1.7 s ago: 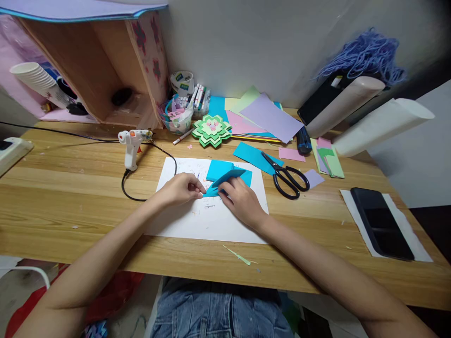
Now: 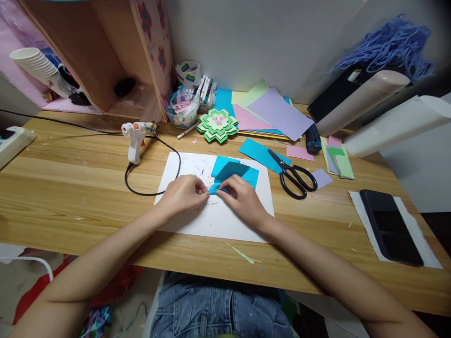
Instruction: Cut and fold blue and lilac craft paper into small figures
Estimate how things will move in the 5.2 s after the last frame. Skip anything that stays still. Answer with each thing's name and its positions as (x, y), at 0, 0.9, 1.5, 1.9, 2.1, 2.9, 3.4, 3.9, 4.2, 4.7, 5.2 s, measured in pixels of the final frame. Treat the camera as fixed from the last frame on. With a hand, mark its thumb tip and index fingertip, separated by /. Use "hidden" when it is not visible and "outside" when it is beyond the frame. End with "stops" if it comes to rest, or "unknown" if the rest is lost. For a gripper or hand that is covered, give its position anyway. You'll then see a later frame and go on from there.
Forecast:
left hand: (207, 194)/(206, 197) (208, 191)/(204, 195) (208, 193)/(201, 197) (203, 192)/(200, 184) (202, 193)/(199, 184) (211, 192)/(208, 183) (218, 193)/(215, 187) (211, 191)/(215, 187) (205, 191)/(215, 187) (204, 190)/(214, 189) (235, 226)/(247, 230)
right hand: (219, 191)/(220, 192) (219, 190)/(221, 190) (220, 190)/(221, 188) (220, 190)/(222, 188) (220, 190)/(222, 188) (223, 188)/(225, 188) (227, 189)/(224, 190) (230, 197)/(224, 201) (233, 195)/(232, 203) (251, 185)/(241, 190) (252, 188)/(235, 179)

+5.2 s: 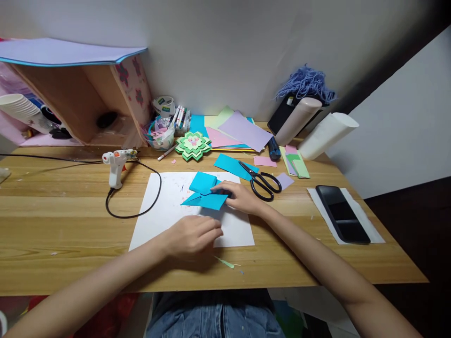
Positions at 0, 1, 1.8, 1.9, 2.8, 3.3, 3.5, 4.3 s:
folded blue paper figure: (206, 192) (204, 183) (203, 183) (203, 182) (206, 182) stops
left hand: (210, 233)/(221, 235) (220, 205)/(215, 199) (216, 198)/(213, 198) (215, 196)/(212, 199) (213, 193)/(207, 197) (213, 193)/(207, 197) (213, 194)/(207, 198) (213, 193)/(209, 193)
right hand: (226, 198)/(210, 191) (232, 198)/(227, 192) (228, 193)/(228, 193) (227, 194)/(229, 193) (227, 192)/(229, 193) (227, 192)/(230, 193) (230, 191)/(232, 193) (225, 200)/(214, 196)

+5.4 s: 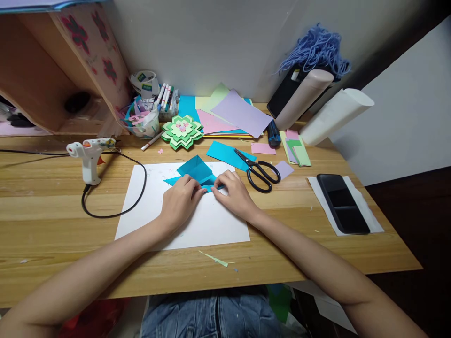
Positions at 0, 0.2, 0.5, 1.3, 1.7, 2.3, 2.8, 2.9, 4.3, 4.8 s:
left hand: (205, 190)/(198, 191) (204, 189)/(198, 191) (205, 189)/(198, 192) (206, 190)/(199, 191) (206, 190)/(199, 190) (204, 189)/(200, 191) (205, 189)/(203, 188) (204, 190)/(204, 186) (208, 199)/(211, 194) (207, 200)/(207, 199)
right hand: (214, 188)/(216, 190) (214, 187)/(216, 189) (215, 187)/(216, 189) (215, 186)/(216, 188) (217, 185)/(217, 187) (224, 185)/(226, 187) (222, 187)/(225, 189) (222, 186)/(225, 189) (226, 187)/(226, 189) (220, 194)/(214, 194)

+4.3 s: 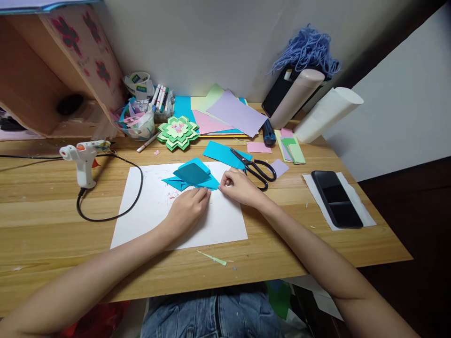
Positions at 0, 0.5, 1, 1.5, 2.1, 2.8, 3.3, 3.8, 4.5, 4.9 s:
folded blue paper figure: (192, 176) (192, 175) (193, 177) (202, 177) (208, 178) (213, 179) (211, 184) stops
left hand: (205, 199)/(209, 194) (205, 200)/(204, 200) (201, 201)/(204, 199) (201, 208)/(205, 202) (206, 203)/(206, 199) (200, 200)/(206, 191) (199, 213)/(203, 204) (197, 208)/(200, 208) stops
right hand: (223, 186)/(223, 188) (217, 194)/(211, 194) (230, 185)/(234, 193) (225, 180)/(216, 179) (219, 187)/(220, 188) (216, 198)/(211, 197) (209, 199)/(204, 198) (207, 197)/(205, 193) stops

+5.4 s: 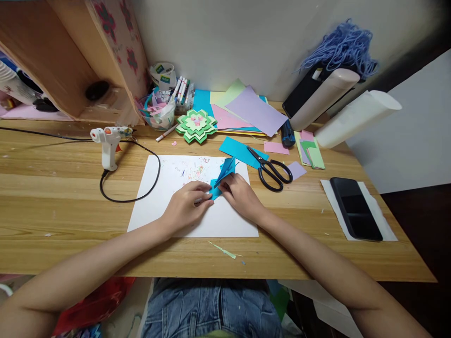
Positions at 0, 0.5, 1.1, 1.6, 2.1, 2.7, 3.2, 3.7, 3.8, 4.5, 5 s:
folded blue paper figure: (223, 176) (223, 175) (223, 173) (224, 175) (224, 176) (224, 176) (223, 176) (219, 180) (215, 180) (231, 176) (247, 151)
left hand: (212, 201)/(214, 201) (210, 201)/(218, 196) (211, 211)/(220, 205) (206, 214)/(216, 210) (205, 213)/(215, 211) (204, 212)/(208, 213) (204, 213)/(211, 211) (203, 214)/(197, 220) (206, 211)/(199, 213) (226, 169)/(225, 176) (260, 200)/(257, 190)
right hand: (222, 187)/(220, 187) (222, 187)/(220, 187) (221, 186)/(220, 187) (218, 189)/(222, 185) (224, 187)/(223, 189) (214, 198)/(220, 189) (216, 195)/(220, 191) (230, 183)/(228, 185) (227, 184)/(226, 186) (239, 172)/(237, 172) (252, 160)/(250, 160)

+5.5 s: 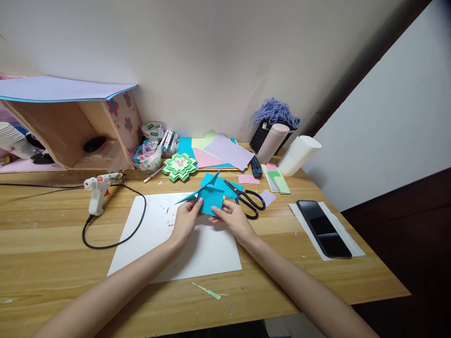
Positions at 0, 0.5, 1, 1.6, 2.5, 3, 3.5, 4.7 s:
folded blue paper figure: (209, 197) (210, 203) (210, 206) (212, 207) (195, 182) (189, 178) (192, 180) (192, 181)
black scissors: (244, 196) (244, 196) (244, 196) (244, 196) (242, 197) (223, 220) (220, 223) (218, 224)
left hand: (206, 198)/(206, 208) (208, 200)/(206, 207) (206, 201)/(204, 213) (207, 203)/(204, 216) (195, 182)/(190, 193) (188, 176)/(184, 189) (190, 180)/(184, 195) (192, 179)/(185, 192)
right hand: (211, 208)/(211, 208) (210, 212)/(212, 215) (217, 203)/(220, 209) (220, 200)/(222, 203) (247, 204)/(249, 199) (227, 207)/(213, 227) (215, 217)/(212, 234) (212, 219)/(212, 235)

